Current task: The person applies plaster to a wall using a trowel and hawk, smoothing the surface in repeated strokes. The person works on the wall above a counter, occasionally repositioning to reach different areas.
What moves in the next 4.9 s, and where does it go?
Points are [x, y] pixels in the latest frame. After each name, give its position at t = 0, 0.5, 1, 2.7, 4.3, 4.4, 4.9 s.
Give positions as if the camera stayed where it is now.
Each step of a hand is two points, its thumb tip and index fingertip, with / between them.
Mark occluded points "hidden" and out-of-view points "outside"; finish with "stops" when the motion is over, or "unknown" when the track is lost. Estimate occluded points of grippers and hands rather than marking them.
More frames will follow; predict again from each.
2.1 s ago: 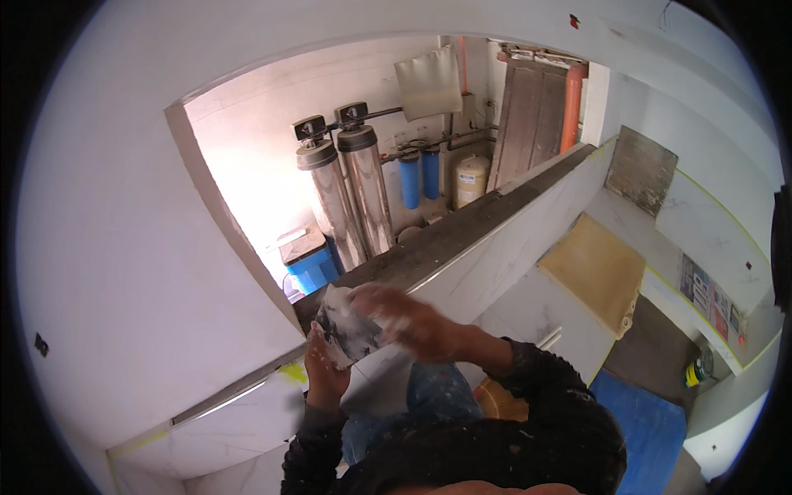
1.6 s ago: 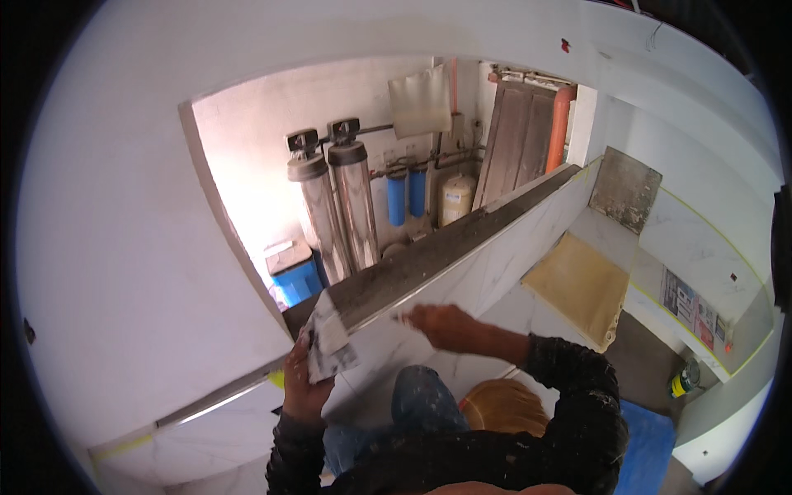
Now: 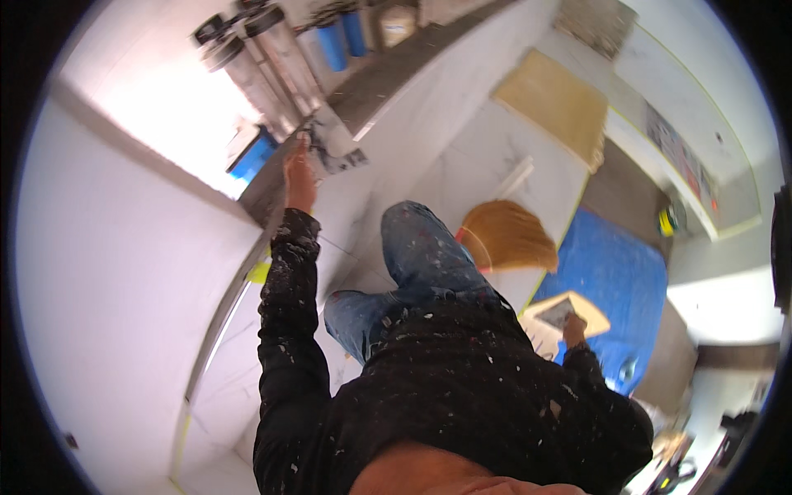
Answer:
wide metal putty blade with plaster lump: [330, 141] [334, 139] [336, 140] [306, 158] [310, 162] [309, 163] [304, 167]
metal plaster scraper with dark grip: [556, 312] [559, 319] [586, 253] [456, 16] [474, 47] [479, 80] outside
left hand: [305, 148]/[303, 143] [304, 133]/[310, 146] [312, 136]/[313, 152] [293, 183]/[278, 163] [312, 187]/[285, 164] [307, 183]/[280, 165] [294, 187]/[282, 174]
right hand: [567, 314]/[566, 311] [569, 323]/[568, 321] [594, 263]/[588, 263] [453, 30]/[449, 27] [471, 54]/[467, 53] [478, 84]/[473, 80] outside

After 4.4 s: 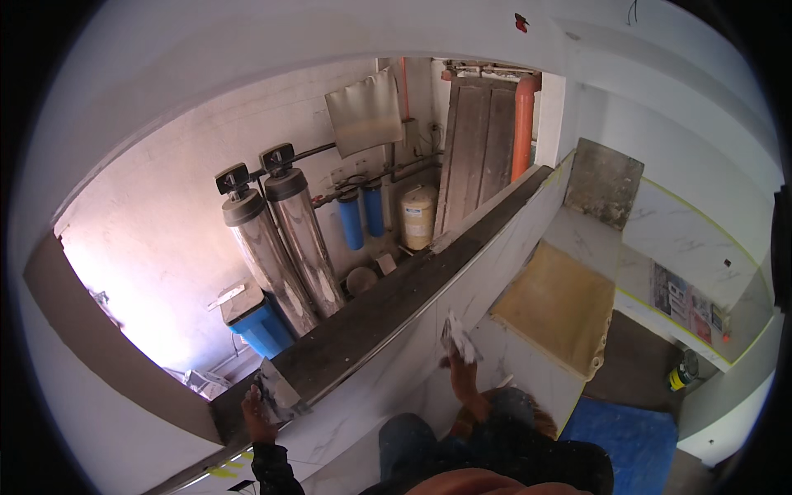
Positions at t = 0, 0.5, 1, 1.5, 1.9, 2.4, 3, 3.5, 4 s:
wide metal putty blade with plaster lump: [280, 392] [276, 391] [274, 393] [274, 395] [276, 395] [278, 394] [280, 393] [270, 380] [312, 362]
metal plaster scraper with dark grip: [458, 338] [388, 104] [439, 51] [441, 53] [480, 55] [519, 80] [490, 171] [447, 206] [615, 396]
left hand: [275, 410]/[253, 387] [264, 406]/[255, 391] [276, 416]/[251, 389] [249, 402]/[252, 390] [257, 405]/[251, 390] [249, 407]/[253, 394] [270, 415]/[258, 393] [280, 401]/[252, 381] [302, 379]/[291, 355]
right hand: [455, 345]/[452, 336] [389, 141]/[406, 99] [436, 77]/[453, 53] [451, 78]/[465, 56] [475, 77]/[491, 60] [505, 93]/[508, 96] [483, 191]/[485, 189] [441, 234]/[439, 235] [599, 401]/[603, 396]

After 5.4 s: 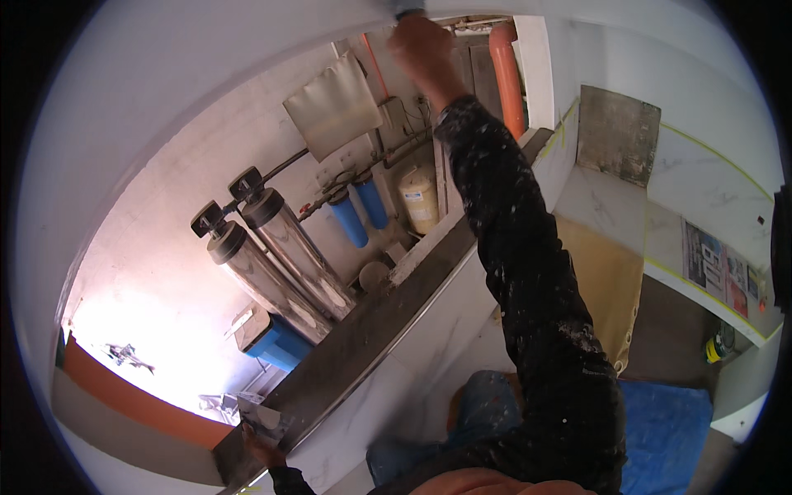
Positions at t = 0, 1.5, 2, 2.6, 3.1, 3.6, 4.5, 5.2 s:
wide metal putty blade with plaster lump: [262, 420] [255, 356] [270, 341] [304, 385] [306, 385] [309, 382] stops
metal plaster scraper with dark grip: [406, 9] [322, 337] [337, 373] [389, 332] [339, 203] [246, 119] [192, 134] [96, 213]
left hand: [260, 435]/[245, 423] [259, 388]/[231, 356] [248, 332]/[259, 343] [287, 389]/[301, 408] [285, 387]/[297, 398] [288, 385]/[299, 392] [290, 385]/[302, 395] [293, 384]/[301, 400]
right hand: [402, 36]/[413, 33] [362, 334]/[321, 331] [376, 371]/[340, 365] [402, 327]/[383, 318] [370, 204]/[355, 182] [260, 138]/[253, 101] [204, 156]/[180, 111] [112, 239]/[103, 210]

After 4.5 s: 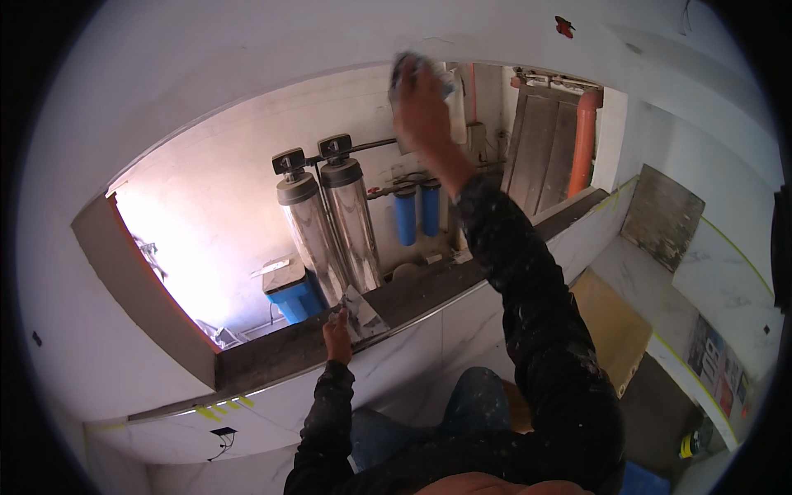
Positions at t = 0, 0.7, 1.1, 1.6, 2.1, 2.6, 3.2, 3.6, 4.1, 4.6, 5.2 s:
wide metal putty blade with plaster lump: [361, 316] [363, 316] [362, 315] [361, 315] [360, 315] [362, 315] [361, 317] [354, 318] [349, 334] [353, 318] [355, 318]
metal plaster scraper with dark grip: [415, 74] [311, 73] [449, 70] [386, 117] [316, 122] [402, 50] [493, 77] [340, 136] [300, 107] [338, 73] [285, 98]
right hand: [413, 91]/[415, 56] [312, 98]/[319, 75] [433, 87]/[452, 54] [371, 133]/[386, 101] [308, 148]/[307, 117] [384, 74]/[391, 59] [475, 82]/[474, 74] [331, 146]/[346, 130] [274, 143]/[302, 112] [302, 77]/[336, 65] [262, 113]/[296, 89]

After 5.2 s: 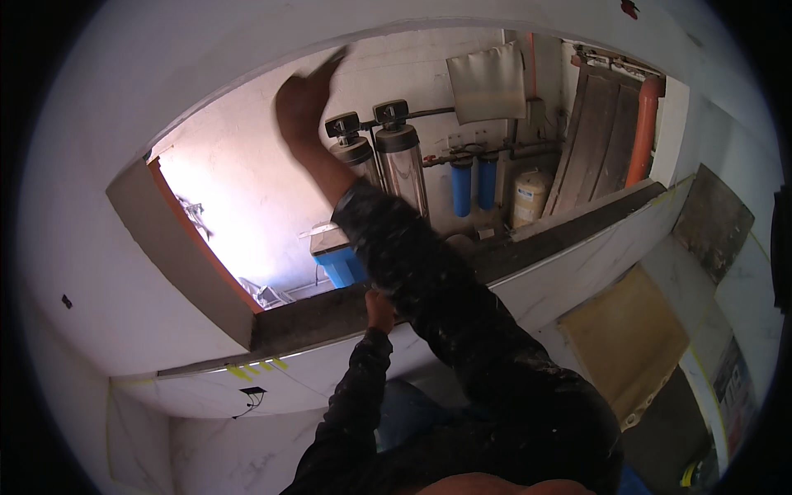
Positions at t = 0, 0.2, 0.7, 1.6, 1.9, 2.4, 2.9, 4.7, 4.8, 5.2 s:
wide metal putty blade with plaster lump: [401, 288] [402, 288] [409, 283] [359, 254] [328, 272] [301, 348] [318, 299] [417, 292] stops
metal plaster scraper with dark grip: [337, 57] [313, 116] [573, 30] [355, 232] [473, 128] [459, 43] [400, 191] [594, 72] [602, 70] [511, 66]
left hand: [385, 278]/[390, 293] [388, 279]/[393, 292] [391, 277]/[388, 295] [334, 250]/[344, 234] [300, 287]/[309, 263] [283, 356]/[288, 340] [286, 312]/[293, 291] [402, 285]/[404, 294] [402, 286]/[404, 295] [397, 277]/[400, 289]
right hand: [312, 71]/[348, 48] [312, 146]/[326, 115] [572, 42]/[579, 43] [405, 236]/[366, 223] [481, 152]/[483, 146] [424, 45]/[458, 39] [405, 220]/[408, 195] [570, 73]/[585, 68] [582, 64]/[595, 62] [495, 81]/[525, 68]

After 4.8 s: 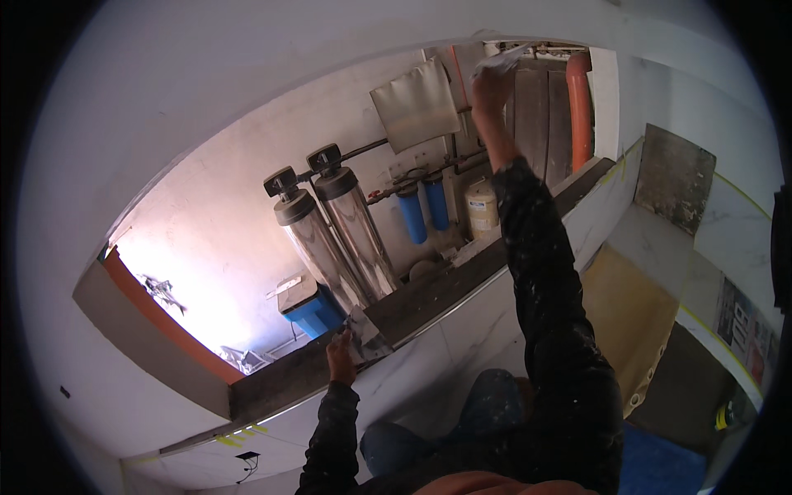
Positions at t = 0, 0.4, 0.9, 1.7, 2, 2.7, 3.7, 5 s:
metal plaster scraper with dark grip: [501, 62] [401, 90] [366, 85] [478, 45] [463, 59] [477, 19] [440, 69] [377, 73]
right hand: [478, 63]/[492, 55] [388, 111]/[417, 86] [347, 105]/[370, 82] [470, 45]/[480, 47] [470, 71]/[470, 59] [476, 37]/[485, 35] [439, 81]/[449, 67] [363, 79]/[365, 66]

